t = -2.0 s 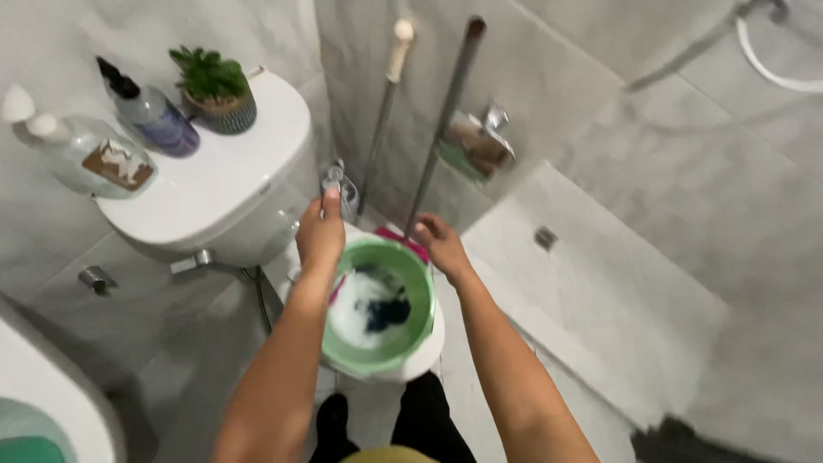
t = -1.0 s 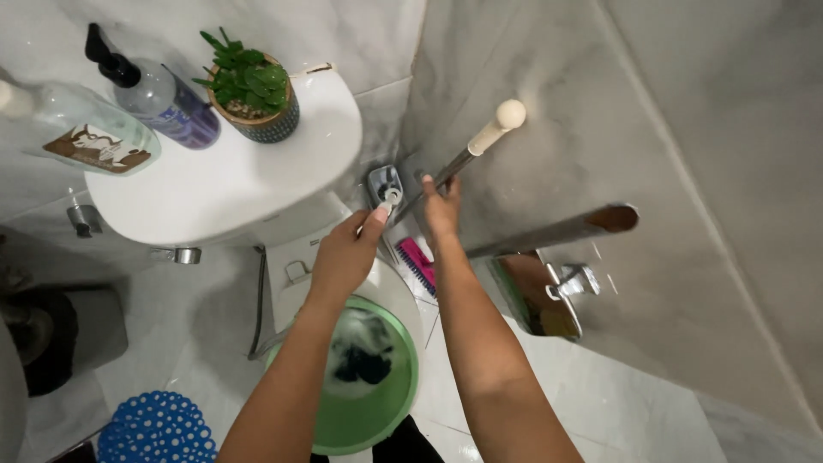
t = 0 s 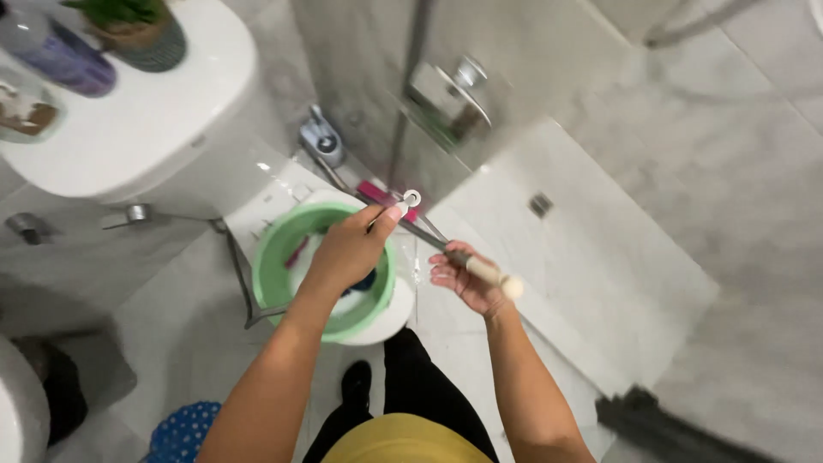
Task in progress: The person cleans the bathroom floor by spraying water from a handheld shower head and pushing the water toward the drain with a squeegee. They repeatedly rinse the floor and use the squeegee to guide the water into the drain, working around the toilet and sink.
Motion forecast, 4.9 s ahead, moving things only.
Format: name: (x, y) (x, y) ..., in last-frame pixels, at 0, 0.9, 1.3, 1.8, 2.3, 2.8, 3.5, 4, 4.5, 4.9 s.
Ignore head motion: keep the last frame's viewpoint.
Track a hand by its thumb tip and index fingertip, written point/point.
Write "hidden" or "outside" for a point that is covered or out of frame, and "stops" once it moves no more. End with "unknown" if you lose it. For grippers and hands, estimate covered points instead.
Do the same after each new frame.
chrome handheld sprayer: (396, 207) (365, 336) (363, 395) (344, 439) outside outside outside outside outside outside
long-handled floor squeegee: (414, 228) (427, 348) (423, 433) (406, 435) outside outside outside outside (407, 439) outside
left hand: (399, 212)/(392, 217) (366, 344)/(366, 337) (362, 408)/(360, 401) (342, 453)/(331, 451) outside outside outside outside outside outside
right hand: (469, 248)/(449, 244) (462, 400)/(472, 402) outside outside outside outside outside outside outside outside

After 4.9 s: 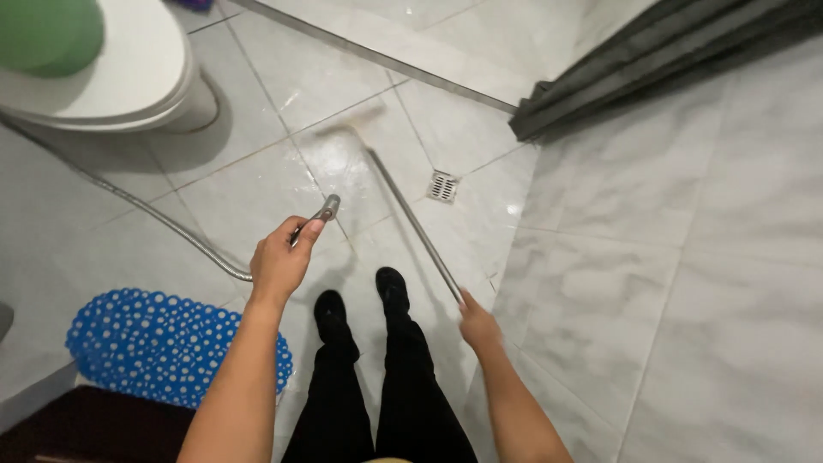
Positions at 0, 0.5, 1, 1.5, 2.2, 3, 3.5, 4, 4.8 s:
chrome handheld sprayer: (320, 216) (343, 229) (316, 255) (245, 264) (182, 231) (197, 266) (174, 259) (184, 338) (188, 380)
long-handled floor squeegee: (417, 226) (455, 230) (459, 264) (338, 306) (281, 242) (202, 339) (255, 284) (240, 344) (258, 415)
left hand: (318, 222)/(316, 231) (343, 236)/(334, 242) (313, 262)/(309, 261) (239, 274)/(236, 272) (172, 239)/(183, 241) (184, 270)/(193, 271) (157, 263)/(172, 267) (170, 345)/(181, 342) (171, 386)/(184, 380)
right hand: (464, 304)/(464, 292) (477, 318)/(478, 304) (486, 354)/(486, 342) (380, 394)/(377, 376) (253, 335)/(283, 317) (127, 424)/(163, 402) (158, 345)/(221, 325) (148, 418)/(189, 402) outside/(189, 453)

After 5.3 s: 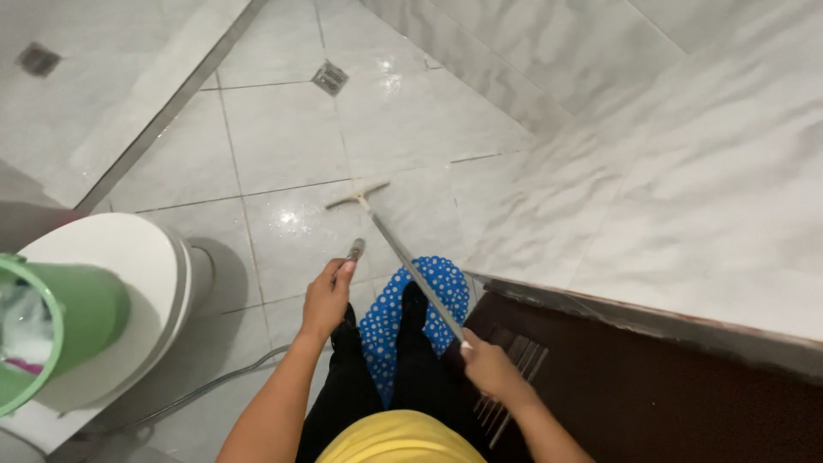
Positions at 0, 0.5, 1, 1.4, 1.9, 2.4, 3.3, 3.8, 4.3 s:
chrome handheld sprayer: (352, 257) (271, 241) (255, 237) (210, 213) (162, 198) (157, 173) (265, 64) (227, 79) (215, 82)
long-handled floor squeegee: (419, 279) (320, 196) (303, 169) (269, 189) (178, 167) (173, 128) (302, 2) (318, 5) (336, 46)
left hand: (349, 264)/(354, 266) (269, 250)/(281, 253) (253, 248)/(264, 249) (214, 224)/(229, 229) (163, 201)/(187, 209) (158, 176)/(179, 183) (265, 67)/(273, 79) (223, 94)/(234, 91) (209, 92)/(225, 99)
right hand: (463, 356)/(460, 335) (351, 267)/(351, 242) (327, 228)/(333, 212) (342, 248)/(335, 224) (259, 177)/(253, 166) (252, 103)/(242, 110) (381, 44)/(376, 32) (367, 73)/(370, 59) (367, 113)/(373, 108)

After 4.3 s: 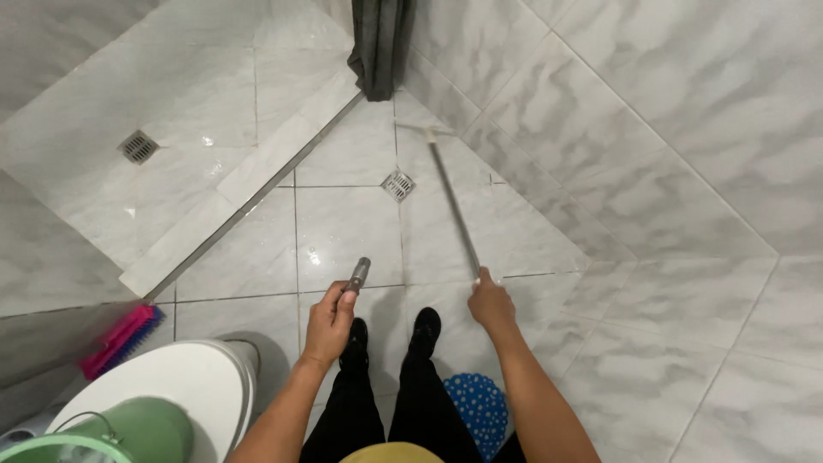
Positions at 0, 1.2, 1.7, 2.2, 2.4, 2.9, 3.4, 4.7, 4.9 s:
chrome handheld sprayer: (355, 279) (375, 312) (403, 323) (437, 348) (456, 373) (505, 416) outside outside (505, 453)
long-handled floor squeegee: (455, 210) (501, 253) (515, 291) (507, 344) (529, 375) (546, 412) (560, 450) (553, 427) (532, 376)
left hand: (349, 294)/(360, 293) (366, 327)/(372, 328) (393, 334)/(400, 337) (427, 356)/(430, 361) (443, 383)/(449, 381) (494, 427)/(491, 422) outside outside outside/(490, 461)
right hand: (477, 285)/(481, 272) (482, 299)/(482, 291) (503, 358)/(510, 347) (464, 408)/(479, 388) (497, 430)/(500, 418) (519, 462)/(523, 450) outside outside (532, 460)/(539, 441)

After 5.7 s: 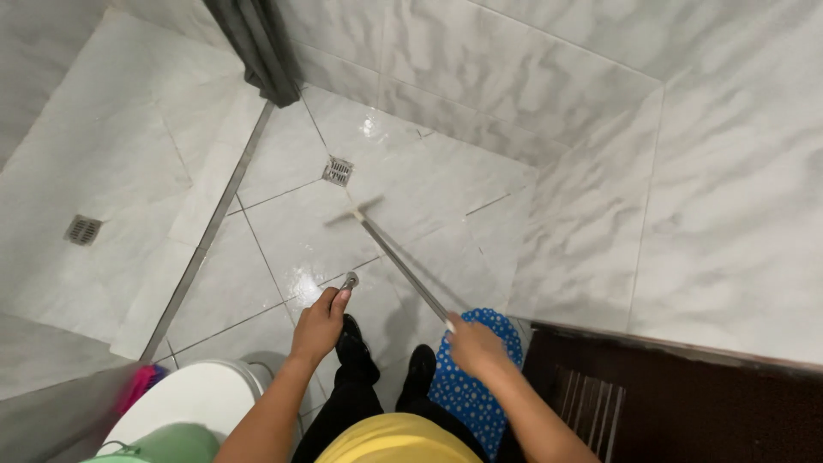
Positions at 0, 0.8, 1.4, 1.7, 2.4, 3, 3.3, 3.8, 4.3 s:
chrome handheld sprayer: (346, 287) (318, 272) (294, 253) (294, 248) (300, 244) (295, 242) (293, 241) (314, 236) (324, 247)
long-handled floor squeegee: (404, 270) (364, 230) (345, 217) (349, 201) (352, 213) (367, 217) (349, 202) (376, 194) (444, 199)
left hand: (345, 292)/(348, 303) (316, 278)/(323, 289) (293, 258)/(303, 270) (291, 253)/(301, 266) (298, 250)/(308, 261) (291, 247)/(303, 259) (291, 248)/(302, 259) (310, 246)/(321, 251) (322, 263)/(341, 269)
right hand: (452, 338)/(450, 320) (409, 286)/(407, 271) (391, 267)/(393, 256) (392, 251)/(392, 237) (400, 263)/(400, 253) (424, 262)/(422, 253) (404, 242)/(404, 233) (424, 239)/(424, 233) (498, 242)/(495, 235)

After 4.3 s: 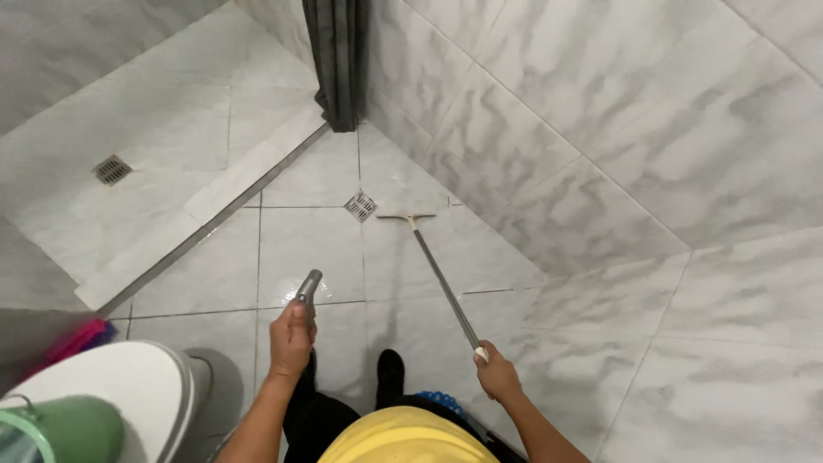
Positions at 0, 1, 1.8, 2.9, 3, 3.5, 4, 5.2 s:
chrome handheld sprayer: (307, 289) (293, 310) (244, 295) (269, 250) (266, 252) (221, 276) (209, 323) (297, 346)
long-handled floor squeegee: (446, 288) (435, 314) (414, 270) (385, 187) (379, 184) (340, 210) (357, 307) (351, 351)
left hand: (298, 305)/(314, 318) (286, 325)/(296, 345) (235, 310)/(248, 330) (259, 261)/(274, 278) (259, 264)/(271, 281) (212, 292)/(228, 307) (198, 337)/(209, 361) (287, 352)/(285, 377)
right hand: (480, 356)/(480, 346) (455, 382)/(453, 378) (423, 331)/(431, 329) (387, 238)/(390, 224) (380, 233)/(385, 222) (364, 269)/(369, 252) (402, 393)/(407, 370) (355, 430)/(377, 401)

